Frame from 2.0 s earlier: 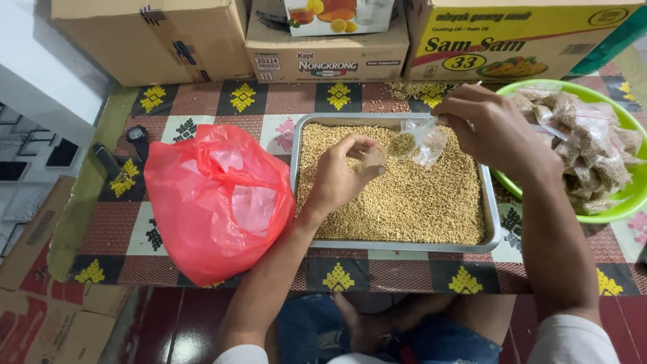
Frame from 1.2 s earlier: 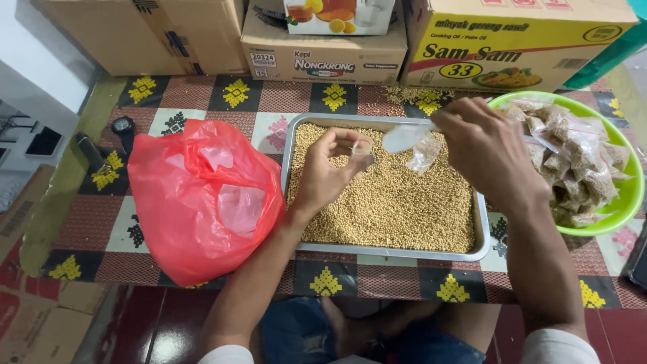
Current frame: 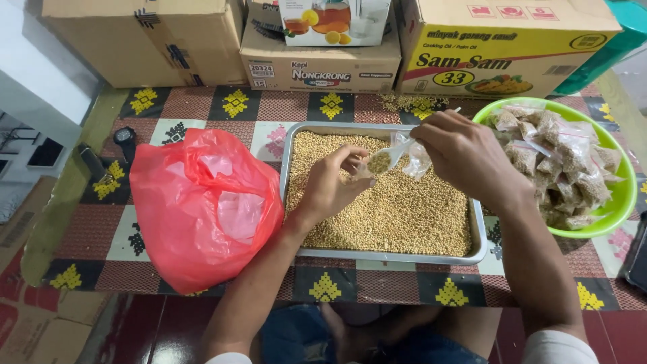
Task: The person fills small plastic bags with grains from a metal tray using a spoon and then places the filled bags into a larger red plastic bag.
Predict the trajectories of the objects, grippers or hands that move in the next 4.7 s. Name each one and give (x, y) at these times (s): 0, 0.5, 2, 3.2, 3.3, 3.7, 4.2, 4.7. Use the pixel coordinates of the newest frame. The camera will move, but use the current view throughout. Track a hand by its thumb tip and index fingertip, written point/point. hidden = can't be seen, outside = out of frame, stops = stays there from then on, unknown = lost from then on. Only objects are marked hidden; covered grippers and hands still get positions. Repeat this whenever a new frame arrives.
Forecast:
white plastic spoon: (396, 153) (408, 139) (392, 200) stops
left hand: (376, 183)/(370, 156) (372, 173)/(364, 148) (389, 185)/(383, 159) (377, 169)/(376, 162) (377, 170)/(376, 163) (373, 164)/(370, 158) (371, 165)/(371, 161) (377, 169)/(377, 164)
right hand: (426, 140)/(413, 143) (439, 132)/(418, 133) (395, 160)/(387, 157) (383, 167)/(381, 161) (381, 169)/(381, 163) (380, 164)/(378, 156) stops

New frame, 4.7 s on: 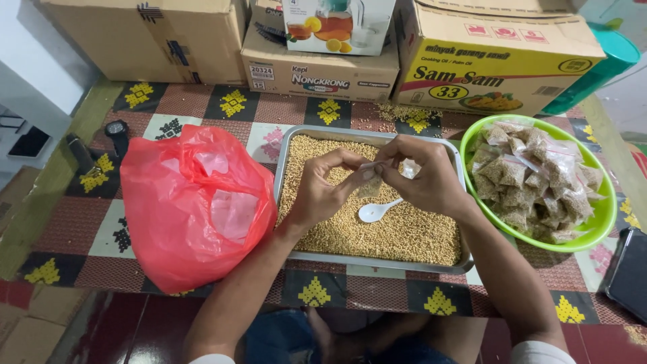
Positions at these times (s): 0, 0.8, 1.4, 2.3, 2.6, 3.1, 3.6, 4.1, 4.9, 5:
small clear plastic bag: (370, 178) (367, 178) (449, 140) hidden hidden hidden hidden hidden hidden hidden
small clear plastic bag: hidden hidden (401, 156) (401, 156) (400, 162) (397, 142) (382, 168) (373, 171) (384, 178) (385, 178)
left hand: (375, 175)/(375, 170) (367, 169)/(369, 161) (360, 160)/(365, 154) (362, 164)/(365, 161) (364, 165)/(366, 162) (369, 172)/(367, 158) (366, 163)/(369, 162) (380, 185)/(369, 140) (384, 192)/(381, 161) (386, 193)/(383, 162)
right hand: (376, 170)/(375, 160) (380, 170)/(380, 169) (470, 133)/(464, 131) (409, 151)/(408, 137) (408, 153)/(411, 146) (405, 149)/(408, 147) (394, 167)/(392, 164) (383, 179)/(375, 179) (383, 177)/(389, 189) (384, 175)/(389, 186)

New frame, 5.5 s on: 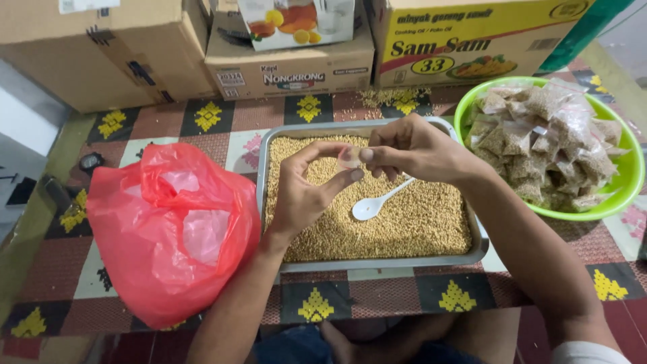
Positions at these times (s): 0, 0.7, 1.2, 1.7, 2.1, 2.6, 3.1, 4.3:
white plastic spoon: (381, 200) (380, 188) (357, 199) (386, 133) (370, 136) (359, 201) (381, 144) (377, 184)
small clear plastic bag: (350, 159) (327, 144) (327, 156) (336, 166) (336, 166) (334, 151) (336, 156) (344, 157)
left hand: (363, 175)/(355, 148) (343, 157)/(325, 132) (347, 165)/(330, 133) (357, 175)/(342, 148) (355, 170)/(344, 151) (346, 160)/(332, 141) (349, 165)/(332, 144) (342, 159)/(349, 137)
right hand: (369, 161)/(370, 173) (390, 187)/(386, 181) (365, 197)/(362, 199) (410, 122)/(394, 121) (402, 134)/(379, 124) (379, 190)/(353, 197) (403, 133)/(388, 134) (361, 151)/(348, 132)

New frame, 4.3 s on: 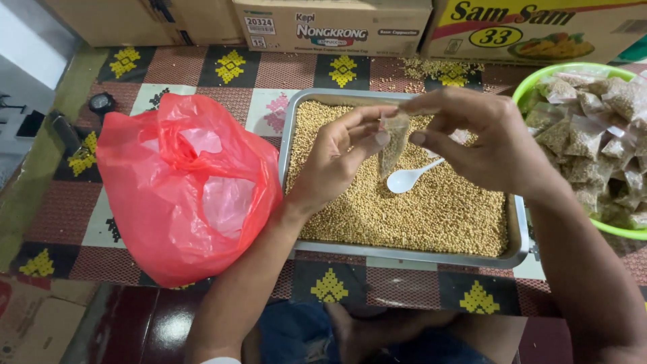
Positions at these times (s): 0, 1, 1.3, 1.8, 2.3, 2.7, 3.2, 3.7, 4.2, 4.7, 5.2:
white plastic spoon: (418, 173) (418, 173) (418, 173) (418, 173) (419, 174) (409, 134) (427, 134) (425, 106) (446, 115) (409, 151) (423, 108)
small clear plastic bag: (392, 140) (394, 147) (396, 147) (391, 154) (371, 139) (367, 143) (369, 142) (374, 152) (367, 142) (364, 140) (371, 149)
left hand: (390, 141)/(399, 116) (400, 176)/(399, 152) (405, 167)/(414, 152) (402, 179)/(410, 154) (398, 154)/(400, 130) (394, 156)/(396, 138) (383, 152)/(387, 138) (399, 158)/(399, 160) (393, 152)/(394, 140) (384, 155)/(385, 144) (400, 168)/(394, 135)
right hand: (414, 135)/(403, 111) (413, 141)/(414, 134) (410, 144)/(410, 137) (414, 154)/(416, 148) (431, 159)/(410, 146) (443, 138)/(431, 140) (446, 129)/(426, 123) (463, 110)/(427, 101) (477, 114)/(446, 107) (427, 137)/(413, 143) (455, 104)/(427, 100)

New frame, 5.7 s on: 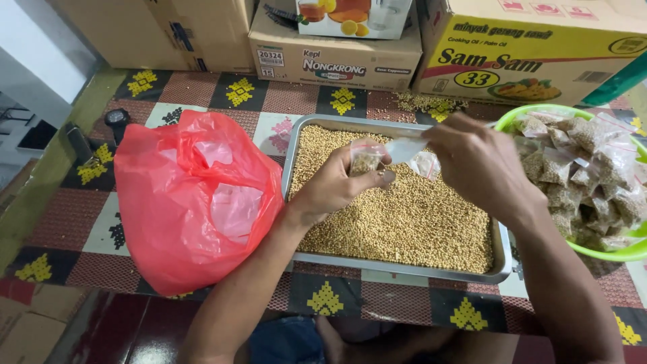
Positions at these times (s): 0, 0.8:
small clear plastic bag: (366, 159) (361, 175)
left hand: (392, 178)/(393, 170) (384, 191)/(374, 176)
right hand: (439, 138)/(419, 139) (434, 132)/(426, 124)

